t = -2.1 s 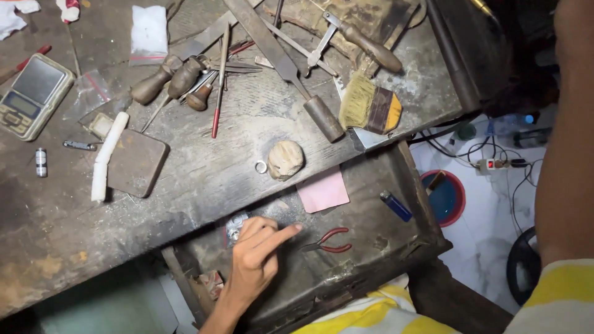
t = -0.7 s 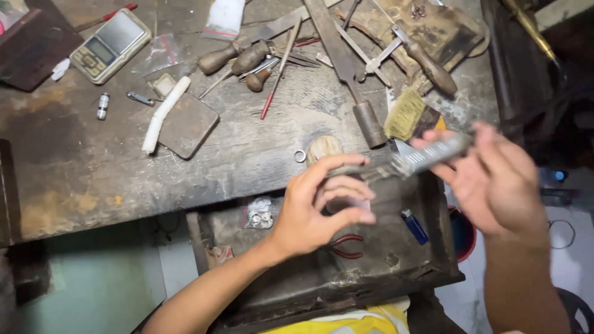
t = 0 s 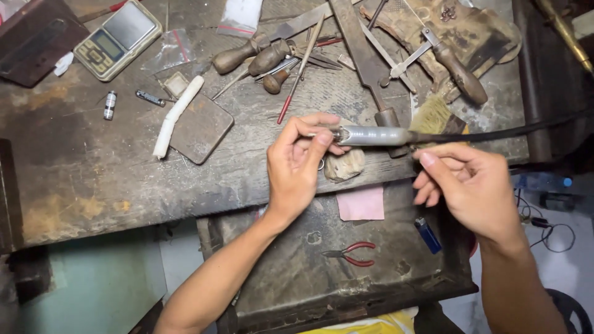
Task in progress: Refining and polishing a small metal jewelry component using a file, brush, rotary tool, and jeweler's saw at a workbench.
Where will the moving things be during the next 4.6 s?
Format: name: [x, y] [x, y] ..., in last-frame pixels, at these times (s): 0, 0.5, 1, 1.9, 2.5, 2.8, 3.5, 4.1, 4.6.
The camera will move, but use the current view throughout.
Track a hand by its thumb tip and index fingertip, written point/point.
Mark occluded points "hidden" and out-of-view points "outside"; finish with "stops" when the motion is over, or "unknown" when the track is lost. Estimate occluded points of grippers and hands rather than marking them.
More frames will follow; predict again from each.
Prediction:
silver rotary tool handpiece: [373, 136] [364, 143] [361, 141] [365, 136] [370, 139] [368, 139] [362, 138] [359, 142] [351, 144]
T-shaped chuck key: hidden hidden hidden hidden hidden hidden [355, 138] [345, 137] [339, 136]
red-handled needle file: [301, 70] [301, 70] [254, 52] [266, 62] stops
wooden-handled awl: [268, 58] [268, 58] [233, 42] [231, 62] stops
dark metal tweezers: [318, 59] [304, 58] [287, 57] [295, 65] stops
left hand: [328, 134]/[323, 143] [317, 130]/[320, 147] [317, 129]/[330, 139] [330, 139]/[317, 139] [334, 144]/[329, 135] [334, 143]/[328, 137] [335, 147]/[323, 147] [336, 149]/[326, 148] [331, 145]/[327, 143]
right hand: [423, 157]/[412, 148] [322, 66]/[283, 50] [281, 20]/outside [315, 31]/[312, 12] [307, 36]/[315, 18] [303, 48]/[306, 13] [362, 142]/[363, 133] [346, 147]/[353, 147] [346, 136]/[341, 138]

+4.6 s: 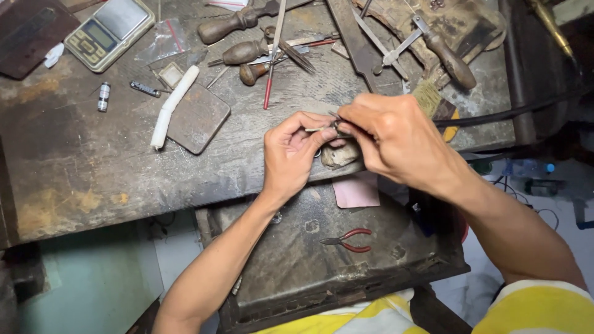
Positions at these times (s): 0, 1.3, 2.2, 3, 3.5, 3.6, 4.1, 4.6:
silver rotary tool handpiece: [351, 130] [384, 136] [373, 133] [388, 143] [360, 134] [369, 135] [375, 130] [380, 120]
T-shaped chuck key: [340, 122] [352, 127] [346, 127] [364, 143] [355, 127] [354, 121] [353, 125] [356, 115]
large flat file with cylindrical handle: [362, 54] [362, 53] [267, 36] stops
wide yellow-bristled brush: [434, 106] hidden hidden [408, 86] [340, 15] stops
thin sanding mandrel bit: [316, 129] [327, 139] [322, 132] [331, 143] [321, 132] [321, 131] [313, 126] [277, 120]
left hand: [332, 131]/[328, 129] [345, 143]/[333, 144] [338, 136]/[332, 133] [349, 146]/[339, 148] [338, 135]/[335, 131] [336, 134]/[334, 133] [330, 127]/[327, 128] [282, 133]/[272, 126]
right hand: [346, 121]/[341, 123] [375, 101]/[405, 104] [355, 61]/[346, 66] [403, 114]/[416, 65] [345, 112]/[353, 103] [343, 141]/[350, 113] [352, 141]/[343, 120] [379, 119]/[350, 107]

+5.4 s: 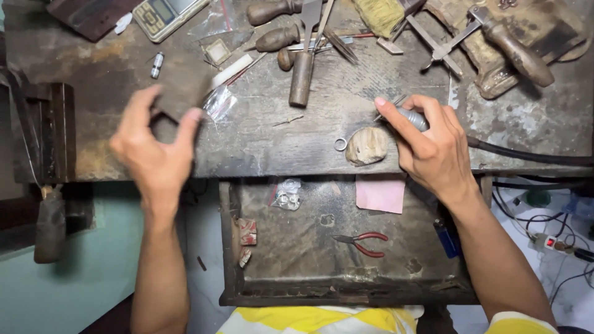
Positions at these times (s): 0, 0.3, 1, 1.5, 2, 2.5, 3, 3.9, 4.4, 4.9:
silver rotary tool handpiece: [415, 120] [414, 122] [415, 124] [414, 123] [415, 122] [416, 122] [417, 122] [383, 110] [406, 115] [402, 120]
T-shaped chuck key: [392, 108] [392, 110] [393, 111] [392, 111] [393, 110] [392, 108] [394, 111] [372, 105] [382, 117] [378, 123]
flat square metal block: [181, 95] [151, 111] [146, 109] stops
small zip bag of burs: [220, 104] [220, 104] [188, 76] [178, 80] stops
tiny metal bur: hidden hidden hidden hidden hidden hidden [361, 88] [358, 102] [356, 103] [354, 109]
left hand: [197, 112]/[164, 91] [167, 121]/[137, 108] [177, 86]/[176, 85] [191, 110]/[199, 108] [206, 100]/[203, 104] [233, 110]/[228, 106] [359, 91]/[365, 81] [350, 107]/[342, 113] [342, 106]/[336, 111] [344, 108]/[337, 114]
right hand: [413, 127]/[381, 102] [410, 127]/[383, 103] [412, 128]/[383, 104] [410, 128]/[382, 103] [410, 128]/[383, 104] [401, 126]/[383, 106] [398, 126]/[383, 108] [378, 111]/[391, 108] outside outside

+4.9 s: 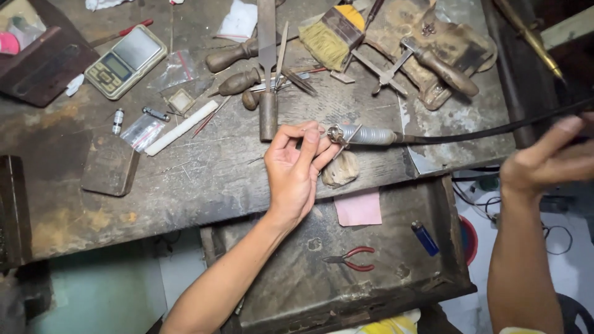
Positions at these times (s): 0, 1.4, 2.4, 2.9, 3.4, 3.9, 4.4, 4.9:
silver rotary tool handpiece: [367, 136] [349, 134] [344, 133] [344, 133] [346, 135] [353, 137] [345, 142] [351, 142]
T-shaped chuck key: [346, 142] hidden [335, 141] [336, 135] [337, 133] [345, 130] [332, 134] [329, 140]
tiny metal bur: [322, 133] [303, 143] [319, 133] [322, 136] hidden hidden hidden hidden
left hand: [313, 134]/[307, 139] [322, 141]/[323, 132] [330, 145]/[323, 129] [329, 146]/[330, 129] [331, 149]/[330, 133] [331, 148]/[328, 138] [320, 142]/[318, 140] [314, 143]/[315, 142]
right hand: [562, 115]/[576, 101] [363, 137]/[325, 121] [359, 146]/[342, 132] [366, 144]/[340, 128] [364, 149]/[345, 136] [372, 150]/[347, 133] [363, 152]/[338, 141] [343, 154]/[334, 135]

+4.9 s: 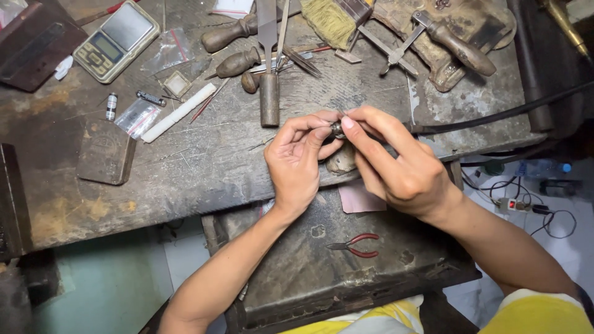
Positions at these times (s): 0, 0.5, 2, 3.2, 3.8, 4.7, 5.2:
silver rotary tool handpiece: [363, 129] [358, 125] [355, 125] [355, 125] [344, 121] [354, 126] [364, 127]
T-shaped chuck key: [341, 126] [344, 125] [346, 127] [345, 127] [341, 123] [348, 128] [362, 94]
left hand: [323, 129]/[323, 128] [324, 128]/[324, 127] [337, 136]/[328, 136] [334, 127]/[326, 132] [332, 127]/[324, 132] [335, 132]/[327, 137] [338, 131]/[330, 131]
right hand: [355, 142]/[346, 121] [369, 139]/[346, 128] [360, 127]/[358, 126] [358, 131]/[349, 131] [358, 125]/[353, 124] [350, 127]/[352, 131] [361, 92]/[363, 88]

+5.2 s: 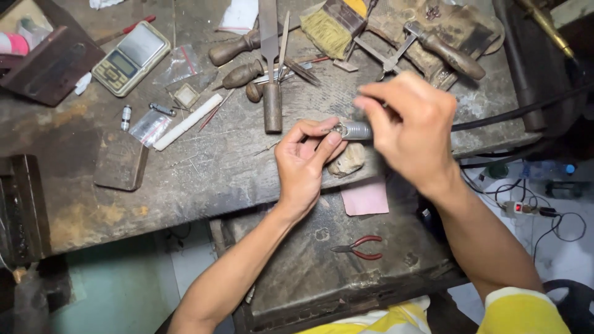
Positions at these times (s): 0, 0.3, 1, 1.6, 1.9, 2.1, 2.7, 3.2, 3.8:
silver rotary tool handpiece: [360, 131] [369, 131] [388, 165] [419, 153] [418, 135] stops
T-shaped chuck key: [357, 100] [354, 104] [343, 91] stops
large flat file with cylindrical handle: [269, 51] [269, 51] [269, 51] [269, 51] [269, 51] [274, 53] [253, 51] [243, 62] [247, 62]
tiny metal bur: hidden hidden [349, 177] [367, 162] [367, 137] stops
left hand: [336, 135]/[329, 135] [331, 130]/[327, 132] [357, 179]/[350, 180] [283, 209]/[283, 237] [289, 160]/[276, 154] [298, 126]/[287, 105] [261, 118]/[256, 100] [243, 134]/[239, 119] [182, 137]/[172, 123]
right hand: [356, 98]/[358, 94] [362, 102]/[357, 88] [385, 166]/[374, 164] [419, 149]/[433, 137] [421, 132]/[438, 120] [417, 133]/[435, 120] stops

